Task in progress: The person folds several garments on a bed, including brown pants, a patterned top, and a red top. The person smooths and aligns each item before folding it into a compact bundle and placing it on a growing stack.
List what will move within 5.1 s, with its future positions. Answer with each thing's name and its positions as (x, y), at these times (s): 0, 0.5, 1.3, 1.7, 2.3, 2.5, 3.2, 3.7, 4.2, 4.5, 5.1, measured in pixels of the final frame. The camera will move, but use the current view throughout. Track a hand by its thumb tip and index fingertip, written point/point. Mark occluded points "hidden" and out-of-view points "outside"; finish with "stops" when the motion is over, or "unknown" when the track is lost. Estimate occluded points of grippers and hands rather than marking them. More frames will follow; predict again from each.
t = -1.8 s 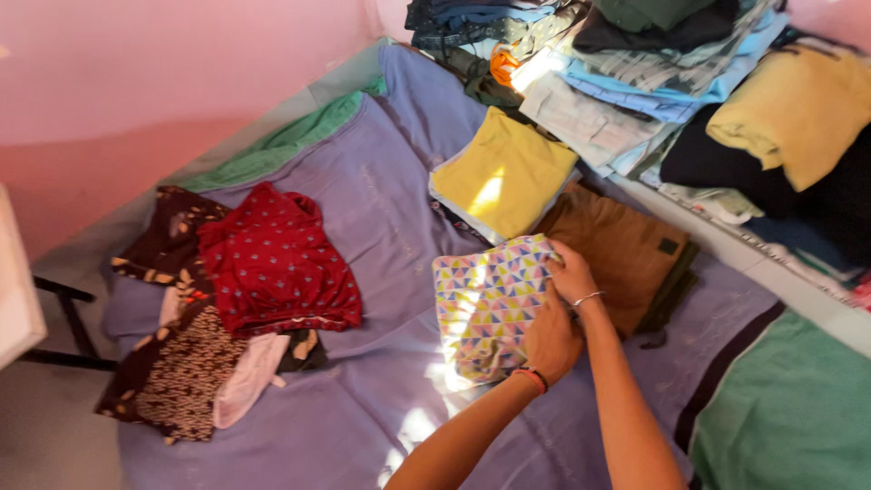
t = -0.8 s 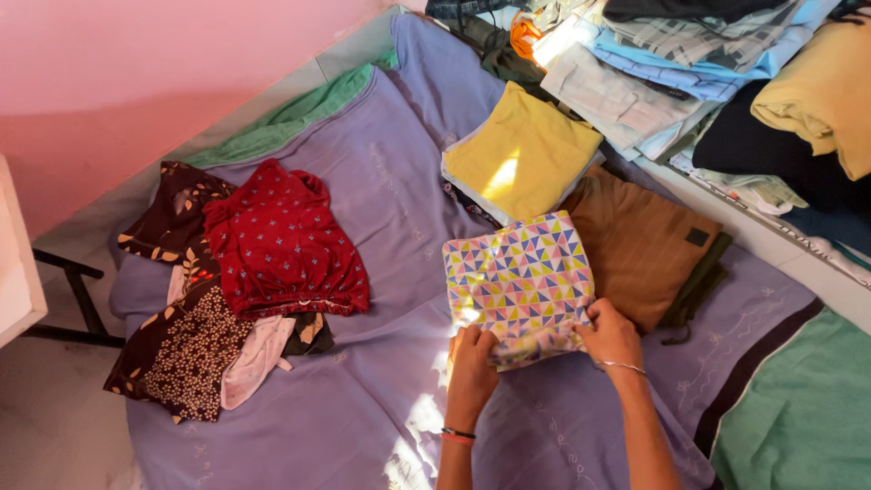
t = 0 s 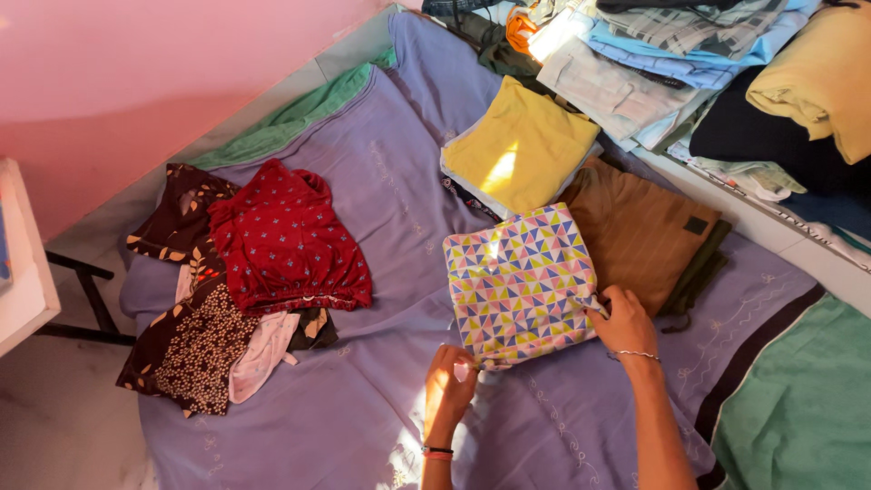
multicolored triangle-patterned garment: (521, 287) (522, 288) (526, 293) (467, 324) (470, 327) (470, 327) (470, 327) (471, 326) (613, 223) (640, 227) (630, 235)
left hand: (474, 365)/(469, 357) (474, 369)/(480, 358) (468, 298)/(469, 284) (404, 331)/(379, 311) (433, 292)/(410, 271) (456, 309)/(436, 284) (438, 341)/(410, 331) (413, 312)/(412, 325) (542, 191)/(538, 197) (595, 213)/(578, 180) (634, 209)/(626, 171)
right hand: (589, 309)/(604, 299) (589, 311)/(603, 298) (565, 279)/(583, 278) (523, 294)/(538, 274) (477, 273)/(468, 250) (477, 289)/(473, 260) (508, 313)/(518, 284) (515, 302)/(512, 292) (672, 238)/(673, 232) (692, 233)/(708, 238) (640, 219)/(658, 187)

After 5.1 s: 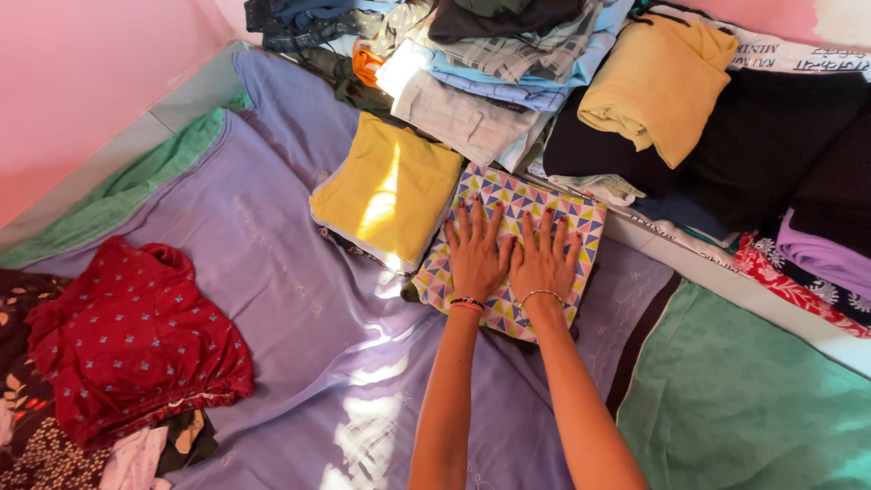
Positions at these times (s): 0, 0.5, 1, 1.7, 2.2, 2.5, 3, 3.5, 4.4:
red shorts with small blue print: (137, 340) (137, 340) (137, 340) (137, 340) (137, 340) (134, 343) (125, 354) (232, 340) (245, 298)
left hand: (511, 238)/(498, 203) (507, 255)/(493, 222) (454, 318)/(427, 286) (208, 401)/(193, 392) (133, 424)/(121, 414) (122, 419)/(111, 421) (120, 439)/(93, 431) (279, 391)/(265, 403) (158, 360)/(154, 367)
right hand: (518, 245)/(528, 214) (520, 250)/(531, 219) (526, 290)/(544, 263) (343, 380)/(336, 355) (234, 422)/(222, 397) (256, 393)/(239, 386) (294, 340)/(300, 325) (378, 273)/(373, 258) (305, 195)/(277, 161)

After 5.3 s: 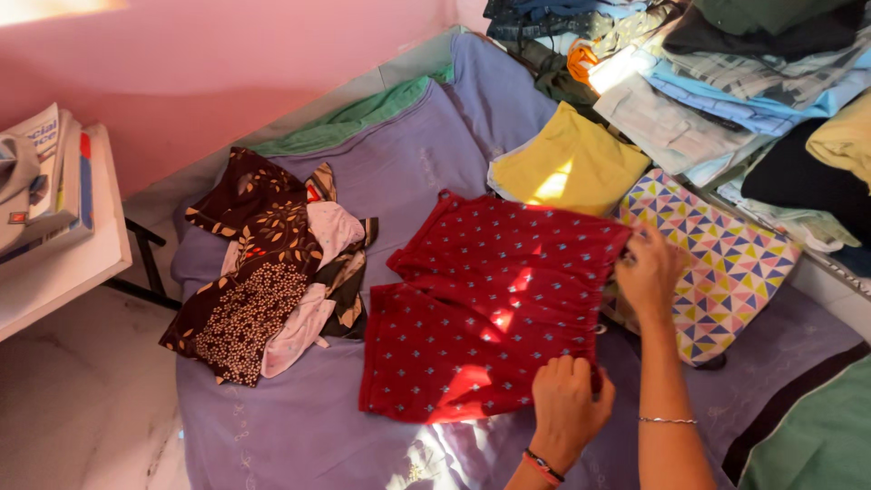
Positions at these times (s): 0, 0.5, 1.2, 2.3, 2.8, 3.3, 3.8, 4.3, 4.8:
red shorts with small blue print: (493, 302) (521, 304) (520, 304) (516, 303) (517, 313) (516, 317) (513, 265) (522, 245) (524, 250)
left hand: (604, 371)/(588, 382) (501, 324)/(496, 319) (413, 315)/(396, 305) (414, 285)/(395, 272) (424, 369)/(399, 382) (388, 347)/(399, 340) (391, 261)/(395, 251) (461, 233)/(453, 225) (431, 249)/(428, 258)
right hand: (615, 252)/(626, 236) (643, 277)/(638, 268) (563, 311)/(583, 284) (613, 291)/(634, 274) (602, 380)/(644, 369) (628, 386)/(638, 410) (624, 303)/(614, 316) (615, 284)/(621, 298) (605, 288)/(630, 286)

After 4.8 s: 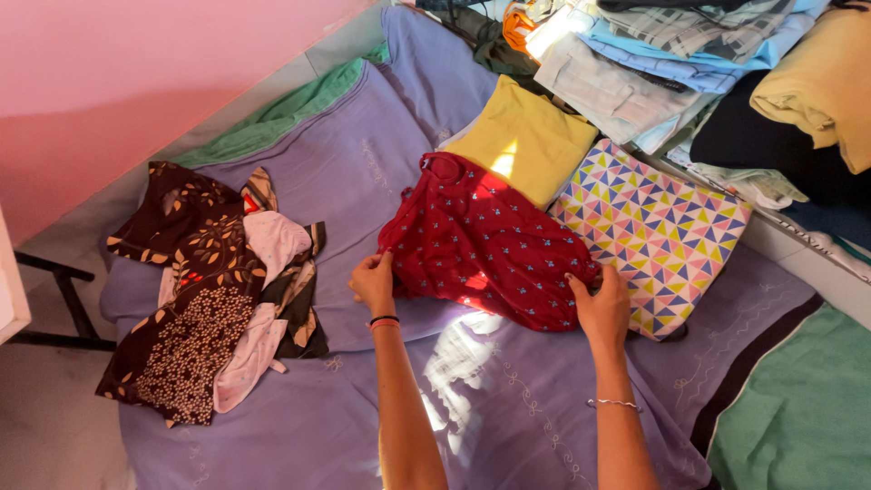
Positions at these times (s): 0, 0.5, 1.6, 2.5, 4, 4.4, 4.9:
red shorts with small blue print: (485, 245) (478, 260) (461, 234) (466, 333) (470, 325) stops
left hand: (388, 254)/(386, 263) (382, 279)/(379, 300) (276, 307)/(271, 280) (353, 372)/(339, 370) (367, 352)/(363, 347) (371, 345)/(342, 349) (411, 330)/(386, 308)
right hand: (571, 277)/(595, 272) (550, 297)/(581, 277) (609, 202)/(599, 188) (584, 324)/(588, 312) (468, 358)/(472, 320) (474, 347)/(477, 309) (503, 338)/(509, 305)

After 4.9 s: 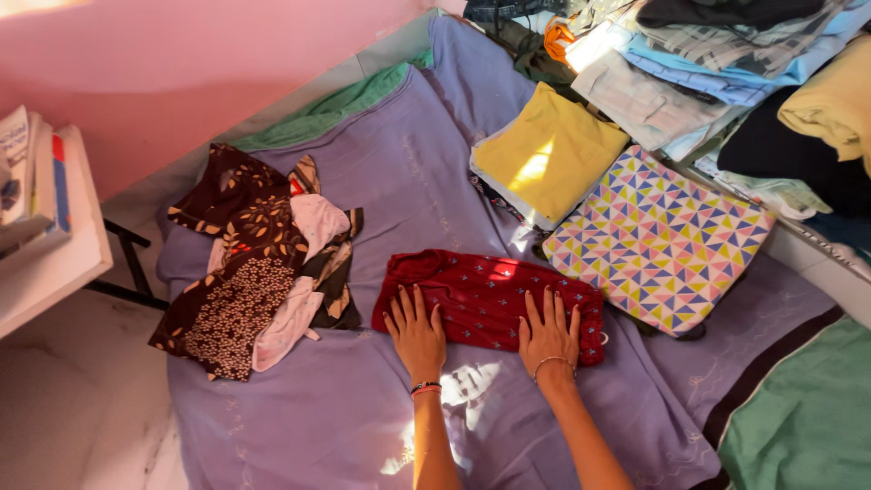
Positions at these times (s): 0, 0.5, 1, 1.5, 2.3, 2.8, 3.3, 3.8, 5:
red shorts with small blue print: (489, 304) (489, 304) (493, 302) (539, 306) (545, 305) (551, 314) (551, 314) (546, 313) (506, 310)
left hand: (437, 306)/(415, 284) (445, 296)/(417, 276) (403, 297)/(383, 311) (506, 291)/(495, 253) (571, 323)/(570, 302) (523, 310)/(509, 280) (516, 309)/(517, 279) (506, 304)/(503, 301) (472, 319)/(485, 306)
right hand: (523, 320)/(531, 290) (519, 314)/(532, 286) (525, 317)/(538, 289) (560, 288)/(547, 273) (605, 297)/(621, 278) (532, 307)/(545, 280) (547, 318)/(555, 286) (579, 309)/(623, 296) (532, 304)/(545, 295)

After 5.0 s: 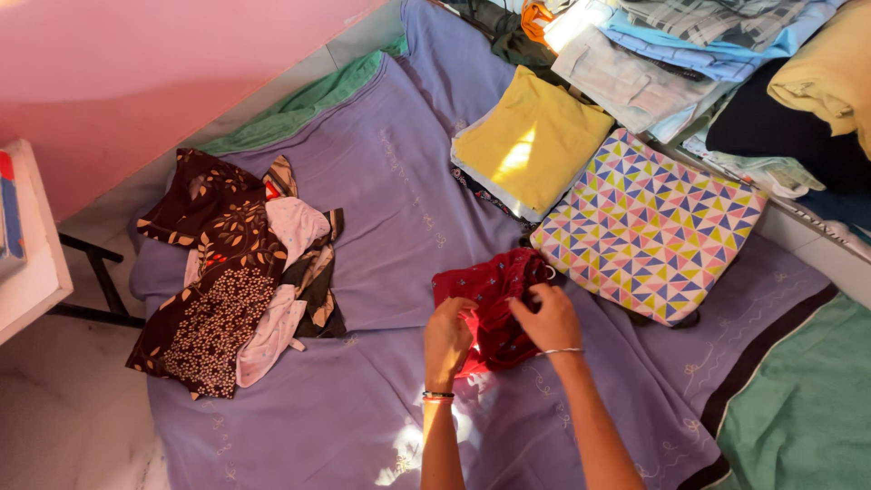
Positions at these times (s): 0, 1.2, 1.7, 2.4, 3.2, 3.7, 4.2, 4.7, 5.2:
red shorts with small blue print: (493, 309) (497, 321) (497, 321) (497, 321) (504, 317) (616, 211) (646, 216) (646, 208) (646, 208)
left hand: (458, 320)/(470, 306) (485, 307)/(469, 278) (489, 305)/(473, 277) (502, 309)/(487, 281) (472, 303)/(477, 302) (574, 186)/(584, 178) (595, 193)/(582, 169) (659, 200)/(650, 157) (653, 205)/(647, 162)
right hand: (519, 301)/(532, 291) (521, 284)/(532, 253) (506, 298)/(512, 268) (520, 306)/(516, 274) (534, 307)/(554, 297) (661, 231)/(658, 221) (693, 242)/(760, 224) (666, 205)/(687, 176) (656, 212)/(684, 179)

